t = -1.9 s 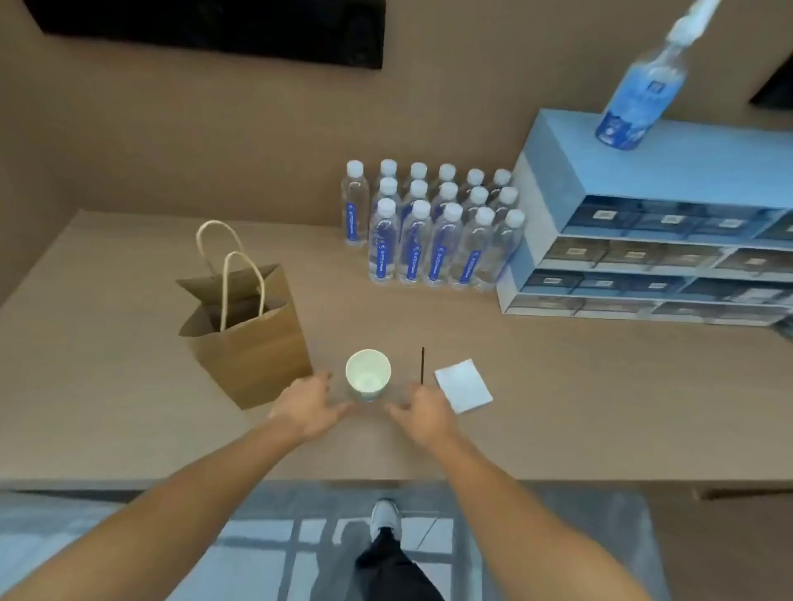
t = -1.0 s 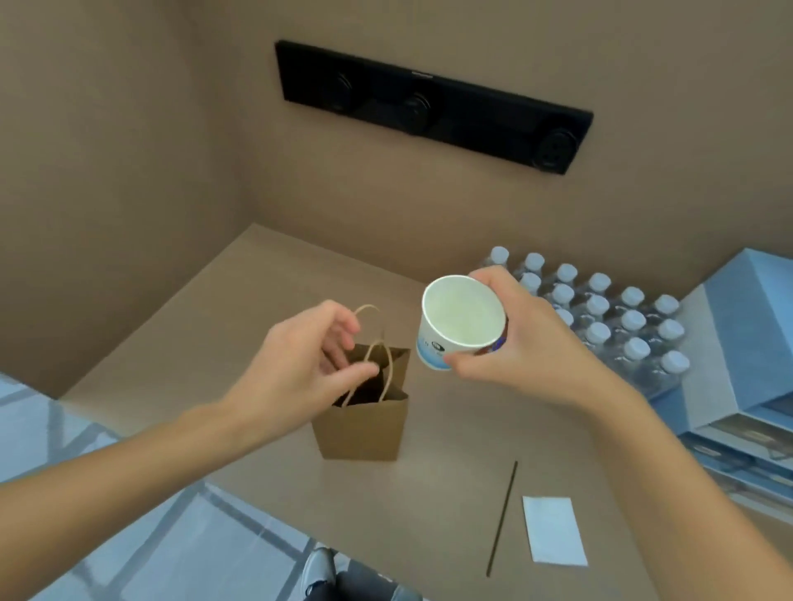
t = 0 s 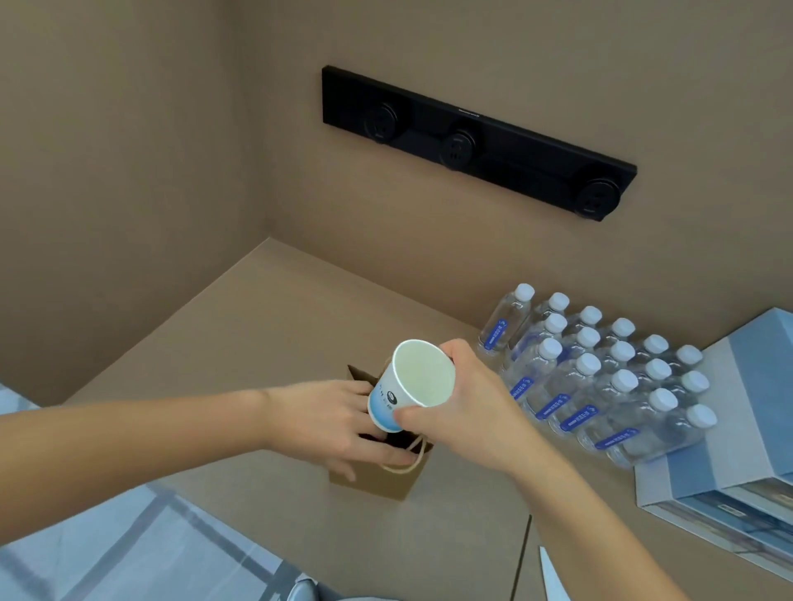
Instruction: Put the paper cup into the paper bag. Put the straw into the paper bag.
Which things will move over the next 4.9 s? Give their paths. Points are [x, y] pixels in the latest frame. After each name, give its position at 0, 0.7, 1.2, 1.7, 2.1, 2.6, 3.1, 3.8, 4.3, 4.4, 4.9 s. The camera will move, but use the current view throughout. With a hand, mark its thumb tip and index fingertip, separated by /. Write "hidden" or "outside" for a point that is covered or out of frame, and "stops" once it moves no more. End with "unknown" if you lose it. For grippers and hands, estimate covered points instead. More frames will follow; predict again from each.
white and blue paper cup: [410, 384] [380, 373] [364, 418] [358, 429] [354, 437] [348, 446] stops
thin dark straw: [520, 560] [520, 560] [520, 560] [520, 560] [520, 560] [520, 560] [527, 527] [489, 489] [427, 391] [429, 391] [390, 416]
brown paper bag with handles: [379, 454] [365, 448] [359, 449] [360, 444] [357, 445] [365, 438] stops
left hand: [357, 464]/[405, 439] [327, 406]/[330, 414] [322, 398]/[328, 417] [327, 410]/[328, 422] [329, 407]/[332, 418] [294, 389]/[312, 367] [306, 439]/[299, 393] [305, 435]/[297, 396] stops
right hand: [398, 414]/[423, 366] [371, 407]/[397, 359] [377, 444]/[380, 400] [342, 440]/[348, 432] unknown

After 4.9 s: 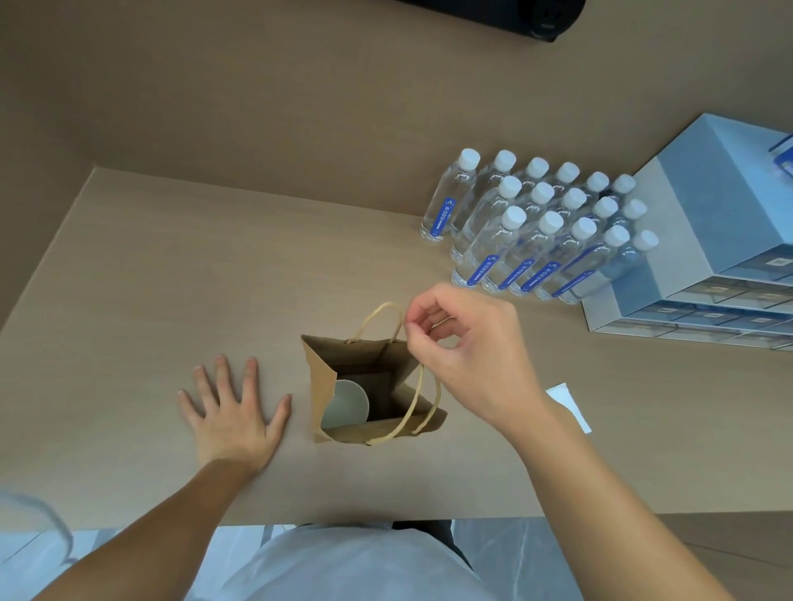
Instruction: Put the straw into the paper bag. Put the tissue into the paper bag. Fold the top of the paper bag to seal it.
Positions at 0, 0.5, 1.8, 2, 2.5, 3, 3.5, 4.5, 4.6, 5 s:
thin dark straw: [373, 349] [340, 381] [340, 381] hidden hidden hidden hidden hidden hidden hidden
white tissue: [569, 406] [558, 415] [479, 270] [364, 341] [354, 382] [359, 392] [367, 405] hidden hidden hidden
brown paper bag with handles: [369, 392] [369, 392] [369, 392] [369, 392] [369, 392] [369, 392] [369, 392] [375, 409] stops
left hand: [283, 395]/[249, 366] [283, 397]/[249, 365] [283, 398]/[248, 366] [283, 397]/[248, 366] [284, 395]/[250, 363] [283, 396]/[248, 365] [283, 397]/[249, 366] [331, 391]/[308, 377] [334, 388]/[324, 372] [316, 393]/[352, 383]
right hand: [418, 328]/[412, 324] [567, 400]/[568, 386] [492, 287]/[482, 262] [429, 328]/[377, 322] [386, 366]/[391, 381] [369, 399]/[374, 398] [437, 327]/[422, 342] [413, 390]/[433, 386] [417, 384]/[439, 386] [414, 392]/[411, 394]

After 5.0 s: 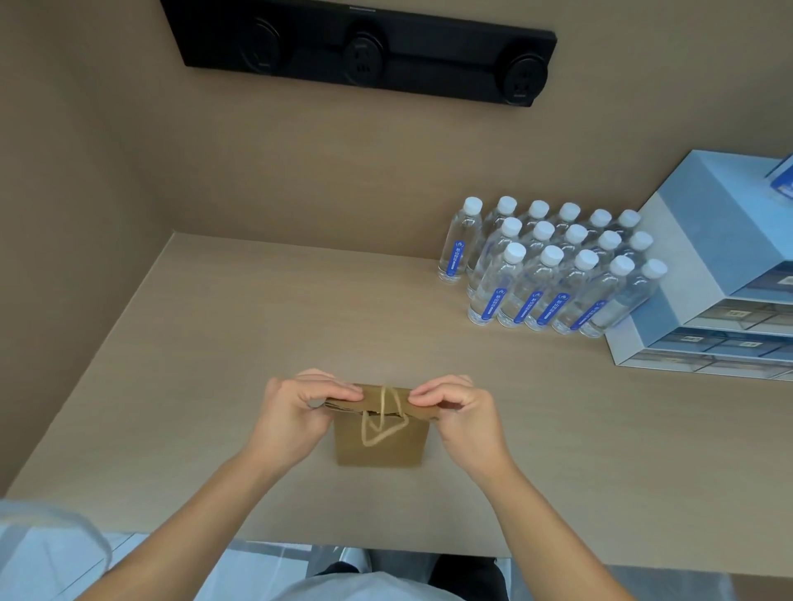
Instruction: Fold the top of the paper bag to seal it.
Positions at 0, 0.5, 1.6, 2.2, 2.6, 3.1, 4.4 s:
brown paper bag with handles: [382, 426] [384, 437] [382, 432] [386, 432] [389, 429] [390, 424] [398, 436]
left hand: [329, 406]/[358, 395] [319, 403]/[351, 401] [371, 399]/[367, 400] [383, 405]/[386, 397] [365, 401]/[370, 401] [359, 387]/[364, 389] [378, 395]/[361, 385]
right hand: [418, 410]/[409, 406] [445, 424]/[421, 422] [381, 398]/[380, 395] [386, 409]/[396, 405] [413, 403]/[425, 405] [428, 392]/[428, 396] [442, 393]/[432, 389]

